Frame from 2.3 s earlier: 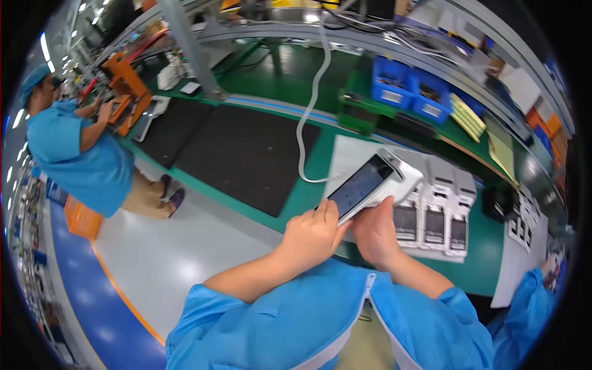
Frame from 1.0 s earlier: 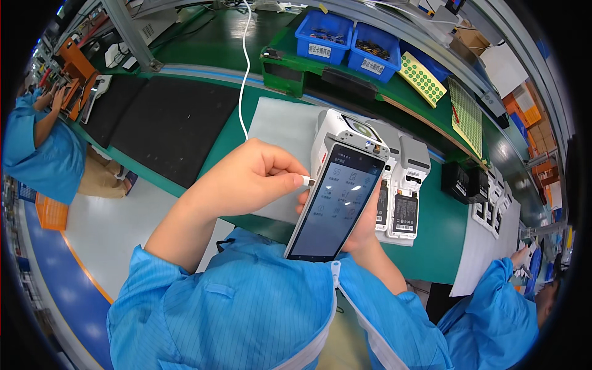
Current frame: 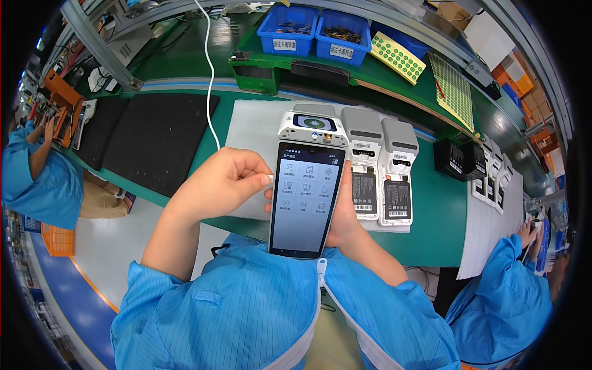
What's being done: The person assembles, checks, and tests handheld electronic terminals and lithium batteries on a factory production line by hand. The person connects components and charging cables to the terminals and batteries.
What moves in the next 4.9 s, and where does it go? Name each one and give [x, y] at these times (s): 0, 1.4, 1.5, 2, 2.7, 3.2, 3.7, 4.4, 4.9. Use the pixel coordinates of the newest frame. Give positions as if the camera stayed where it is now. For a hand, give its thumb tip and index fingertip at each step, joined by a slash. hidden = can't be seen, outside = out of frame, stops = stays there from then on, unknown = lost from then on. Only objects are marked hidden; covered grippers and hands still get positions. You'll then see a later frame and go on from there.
white handheld terminal: [308, 185] [301, 188] [300, 186] [273, 158] [249, 156] [255, 155] [260, 142] stops
white charging cable: [211, 88] [205, 74] [204, 80] [175, 68] [186, 73] stops
left hand: [271, 178]/[269, 187] [268, 194]/[264, 194] [268, 189]/[264, 193] [174, 128]/[176, 115] [240, 133]/[234, 112] [238, 117]/[241, 107] [244, 151]/[250, 125] [246, 188]/[266, 161] [246, 190]/[265, 170]
right hand: [350, 159]/[280, 166] [339, 163]/[275, 173] [337, 159]/[273, 174] [264, 142]/[279, 134] [304, 162]/[317, 126] [421, 190]/[420, 181] [397, 224]/[403, 210] [403, 228]/[387, 193] [411, 203]/[402, 191]

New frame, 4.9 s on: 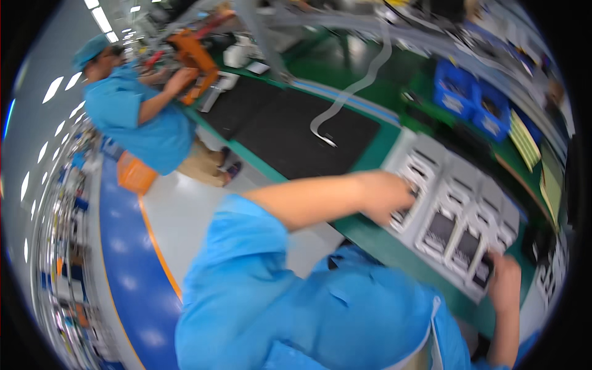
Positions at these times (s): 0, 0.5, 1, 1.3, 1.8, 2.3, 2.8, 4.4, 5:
black lithium battery: [402, 208] [402, 208] [409, 201] [410, 192] hidden hidden hidden hidden hidden
black lithium battery: [465, 250] [465, 250] [465, 250] [465, 250] [465, 250] [466, 235] [465, 234] hidden hidden
black lithium battery: [484, 270] [493, 252] [493, 254] [495, 256] hidden hidden hidden [532, 230] [545, 234]
left hand: [386, 215]/[405, 203] [382, 204]/[410, 188] [382, 205]/[411, 196] [391, 193]/[408, 185] [423, 234]/[447, 217] [420, 238]/[449, 222] [420, 231]/[444, 220] [394, 218]/[406, 200] [391, 207]/[401, 195]
right hand: [497, 269]/[495, 256] [495, 258]/[503, 241] [494, 261]/[503, 243] [492, 264]/[497, 248] [460, 270]/[465, 245] [454, 255]/[455, 231] [460, 248]/[455, 239] [528, 247]/[543, 225] [524, 253]/[548, 230]

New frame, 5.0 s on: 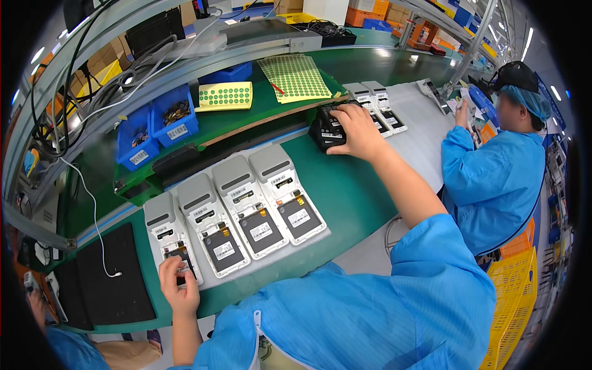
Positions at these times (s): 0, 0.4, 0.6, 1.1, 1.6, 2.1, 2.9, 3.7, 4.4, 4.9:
left hand: [187, 272]/[180, 259] [186, 274]/[179, 261] [186, 273]/[181, 260] [183, 273]/[179, 261] [183, 270]/[180, 260] [185, 269]/[184, 262] [236, 248]/[234, 239] [261, 210]/[259, 206] [261, 218]/[261, 214] [260, 220]/[260, 216]
right hand: [332, 151]/[334, 110] [321, 139]/[316, 118] [329, 137]/[322, 116] [367, 110]/[374, 110] [342, 110]/[374, 106] [328, 124]/[355, 104] [310, 200]/[309, 198] [304, 192]/[307, 189] [304, 198]/[304, 195] [310, 207]/[309, 205]

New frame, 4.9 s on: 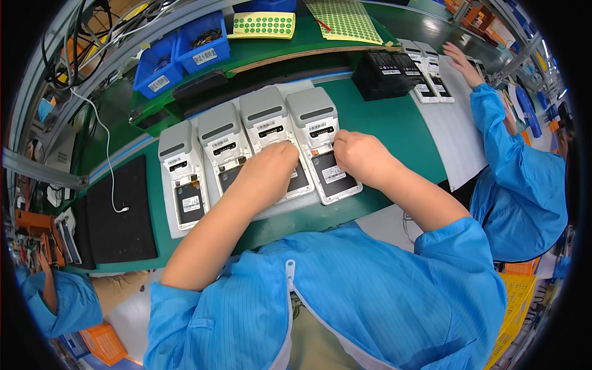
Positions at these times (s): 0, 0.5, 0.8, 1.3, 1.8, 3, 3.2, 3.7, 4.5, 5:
white handheld terminal: [228, 155] [228, 155] [228, 155] [228, 155] [228, 155] [228, 155] [228, 155] [228, 155] [233, 182] [231, 159]
small test card with amber flex tab: hidden [351, 150] [357, 138] [357, 151] [250, 184] hidden hidden hidden hidden hidden
left hand: [286, 161]/[287, 157] [282, 157]/[286, 156] [289, 158]/[289, 158] [287, 156]/[285, 152] [234, 161]/[239, 172] [195, 196]/[191, 188] [194, 194]/[191, 187] [200, 186]/[195, 187] [199, 185]/[195, 182] [244, 220]/[232, 196]
right hand: [343, 157]/[342, 154] [359, 142]/[365, 146] [365, 126]/[356, 125] [351, 130]/[344, 136] [296, 134]/[294, 144] [265, 172]/[264, 169] [267, 167]/[265, 164] [253, 166]/[260, 156] [255, 192]/[256, 189] [253, 206]/[253, 202]

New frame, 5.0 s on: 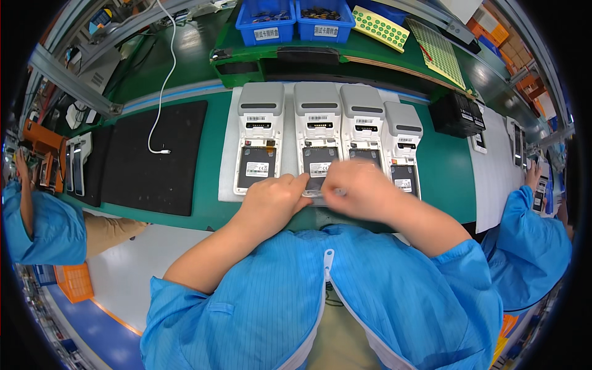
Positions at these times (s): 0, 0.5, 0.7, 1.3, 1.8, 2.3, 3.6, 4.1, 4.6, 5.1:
small test card with amber flex tab: hidden [269, 193] [225, 182] hidden hidden hidden outside hidden hidden hidden
small test card with amber flex tab: hidden [262, 175] [228, 171] hidden hidden hidden [291, 1] hidden hidden hidden
left hand: [307, 202]/[305, 175] [253, 156]/[272, 163] [226, 150]/[235, 159] [262, 164]/[261, 162] [252, 146]/[256, 153] [249, 143]/[246, 163] outside [335, 34]/[330, 44] [309, 153]/[307, 145] [304, 152]/[303, 151]
right hand: [330, 192]/[331, 188] [285, 173]/[289, 167] [286, 154]/[291, 152] [276, 154]/[277, 151] [268, 147]/[270, 142] [277, 153]/[279, 149] [418, 171]/[416, 173] [439, 169]/[437, 171] [397, 174]/[397, 170] [409, 165]/[403, 162]

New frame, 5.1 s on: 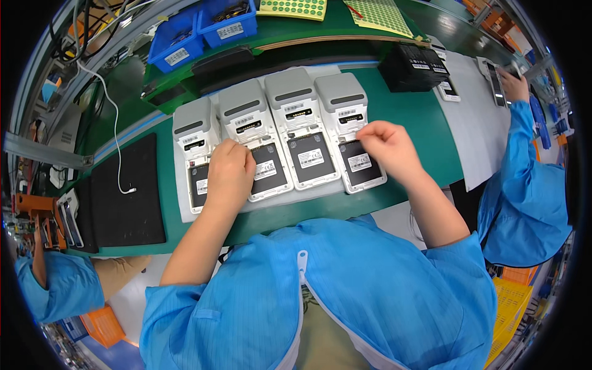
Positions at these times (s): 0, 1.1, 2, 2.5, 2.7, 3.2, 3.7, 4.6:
left hand: [248, 156]/[246, 156] [253, 165]/[251, 160] [198, 161]/[207, 158] [198, 169]/[196, 161] [195, 166]/[194, 167] [169, 174]/[177, 178] [199, 172]/[199, 163] [194, 172]/[194, 164]
right hand: [362, 138]/[356, 137] [357, 156]/[361, 155] [304, 150]/[301, 144] [314, 140]/[318, 144] [333, 114]/[333, 125] [311, 141]/[310, 141] [311, 145]/[309, 143] [308, 146]/[306, 137]

